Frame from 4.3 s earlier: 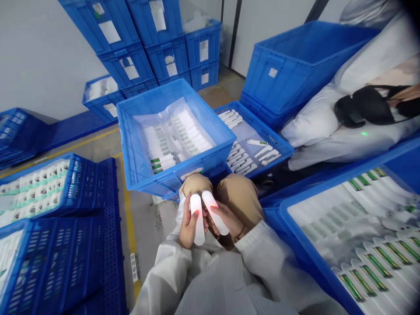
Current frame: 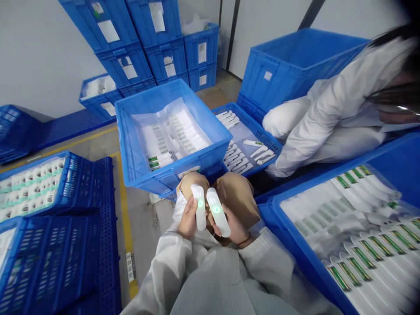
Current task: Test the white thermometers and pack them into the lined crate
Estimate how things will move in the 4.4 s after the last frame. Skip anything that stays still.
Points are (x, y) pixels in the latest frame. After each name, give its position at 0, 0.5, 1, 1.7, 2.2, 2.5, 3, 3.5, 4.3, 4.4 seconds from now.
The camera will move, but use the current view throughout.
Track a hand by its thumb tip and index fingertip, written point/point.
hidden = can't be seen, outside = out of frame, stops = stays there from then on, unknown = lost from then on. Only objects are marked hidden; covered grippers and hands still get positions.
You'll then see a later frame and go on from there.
white thermometer: (199, 207) (191, 203) (193, 204) (201, 206) (202, 208) (205, 209) (206, 210) (206, 210) (195, 214) (186, 215)
white thermometer: (218, 213) (208, 208) (210, 204) (211, 199) (220, 200) (220, 207) (221, 209) (221, 209) (214, 212) (208, 211)
left hand: (197, 200)/(202, 194) (200, 199)/(192, 189) (192, 196)/(194, 190) (205, 204)/(206, 195) (206, 203)/(208, 200) (209, 207)/(210, 207) (210, 207)/(213, 209) (211, 207)/(213, 209) (197, 204)/(187, 189) (190, 205)/(181, 190)
right hand: (219, 201)/(209, 213) (211, 212)/(209, 217) (212, 213)/(213, 195) (209, 213)/(204, 203) (217, 205)/(217, 195) (218, 202)/(214, 201) (218, 202)/(214, 200) (217, 203)/(215, 205) (210, 203)/(205, 208) (207, 202)/(200, 209)

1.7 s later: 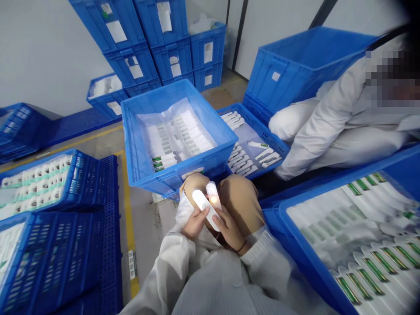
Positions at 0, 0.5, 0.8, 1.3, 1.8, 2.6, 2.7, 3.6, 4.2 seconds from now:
white thermometer: (205, 208) (206, 210) (208, 212) (209, 213) (209, 213) (198, 216) (189, 217) (185, 219) (186, 219)
white thermometer: (215, 201) (224, 203) (224, 210) (225, 212) (224, 212) (217, 215) stops
left hand: (208, 207)/(209, 198) (210, 206)/(212, 203) (213, 210)/(213, 209) (214, 210)/(217, 212) (215, 210)/(216, 211) (201, 206)/(190, 190) (193, 207)/(185, 191) (187, 208)/(183, 195) (188, 209)/(184, 195)
right hand: (212, 216)/(207, 206) (221, 208)/(221, 198) (222, 205)/(218, 203) (222, 205)/(218, 203) (221, 206)/(219, 208) (214, 206)/(208, 211) stops

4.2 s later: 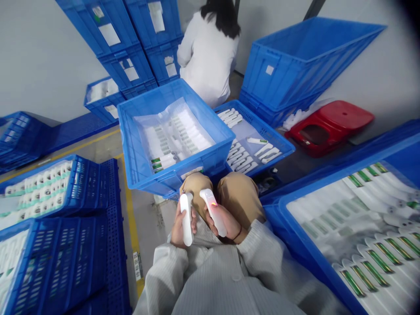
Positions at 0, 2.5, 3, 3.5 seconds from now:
white thermometer: (186, 219) hidden (196, 219) hidden
right hand: (212, 204)/(205, 210) (204, 205)/(205, 210) stops

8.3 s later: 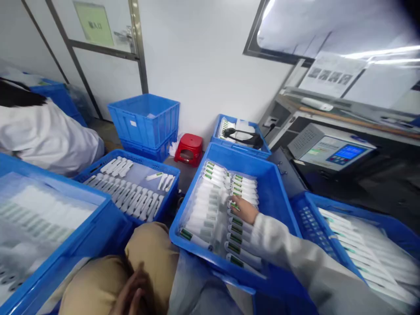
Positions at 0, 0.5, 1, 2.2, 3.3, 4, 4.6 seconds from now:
white thermometer: hidden (215, 180) (206, 162) outside outside outside outside
white thermometer: hidden (216, 175) (210, 175) (105, 299) (125, 293) (120, 303) (121, 293)
right hand: (232, 206)/(228, 202) (220, 176)/(223, 177) (222, 161)/(220, 156) (91, 298)/(90, 298) (115, 287)/(106, 303) outside/(105, 302) (116, 281)/(110, 301)

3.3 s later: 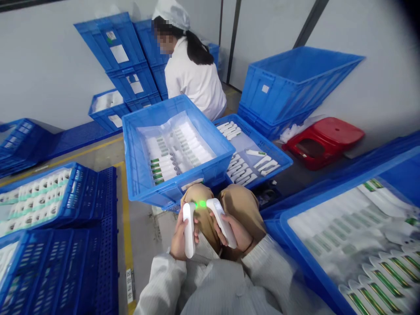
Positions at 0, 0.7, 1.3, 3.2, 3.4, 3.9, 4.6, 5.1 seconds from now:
white thermometer: (189, 229) (196, 230) (198, 225) (200, 215) (195, 215) (198, 215) (206, 217) (204, 223)
white thermometer: (222, 222) (216, 224) (218, 219) (219, 226) (213, 222) (214, 217) (215, 210) (222, 216)
left hand: (191, 218)/(184, 204) (199, 219)/(191, 206) (191, 212)/(203, 208) (210, 214)/(201, 199) (204, 211)/(197, 199) (194, 206)/(196, 199) (211, 219)/(209, 207) (208, 221)/(210, 219)
right hand: (220, 214)/(210, 215) (208, 222)/(207, 214) (218, 210)/(212, 217) (219, 219)/(213, 227) (215, 227)/(214, 228) (220, 226)/(221, 217) (215, 226)/(209, 216) (218, 225)/(216, 212)

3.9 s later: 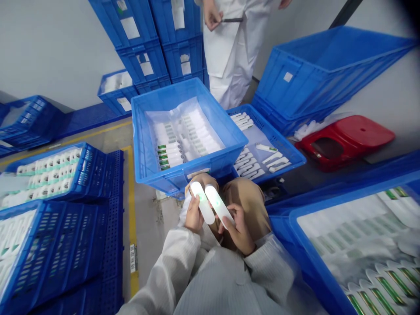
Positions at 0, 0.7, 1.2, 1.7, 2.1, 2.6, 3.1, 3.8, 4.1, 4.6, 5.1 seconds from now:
white thermometer: (202, 203) (210, 206) (208, 212) (211, 214) (212, 213) (211, 214) (212, 214) (205, 215) (204, 215) (203, 213) (197, 213)
white thermometer: (219, 207) (220, 200) (227, 207) (226, 213) (227, 214) (226, 214) (227, 214) (220, 213) stops
left hand: (200, 194)/(201, 188) (216, 208)/(214, 196) (213, 210)/(215, 208) (217, 211)/(218, 211) (216, 211)/(218, 211) (214, 209)/(217, 202) (214, 209)/(216, 202) (209, 208)/(197, 191) (208, 207)/(197, 191) (206, 206)/(196, 190) (199, 203)/(193, 190)
right hand: (224, 216)/(226, 207) (220, 216)/(214, 205) (222, 215)/(221, 203) (223, 210)/(220, 209) (223, 209)/(221, 210) (222, 209)/(221, 210) (222, 209)/(221, 210) (217, 206)/(214, 211) (216, 206)/(213, 211) (217, 205)/(212, 206) (222, 203)/(214, 208)

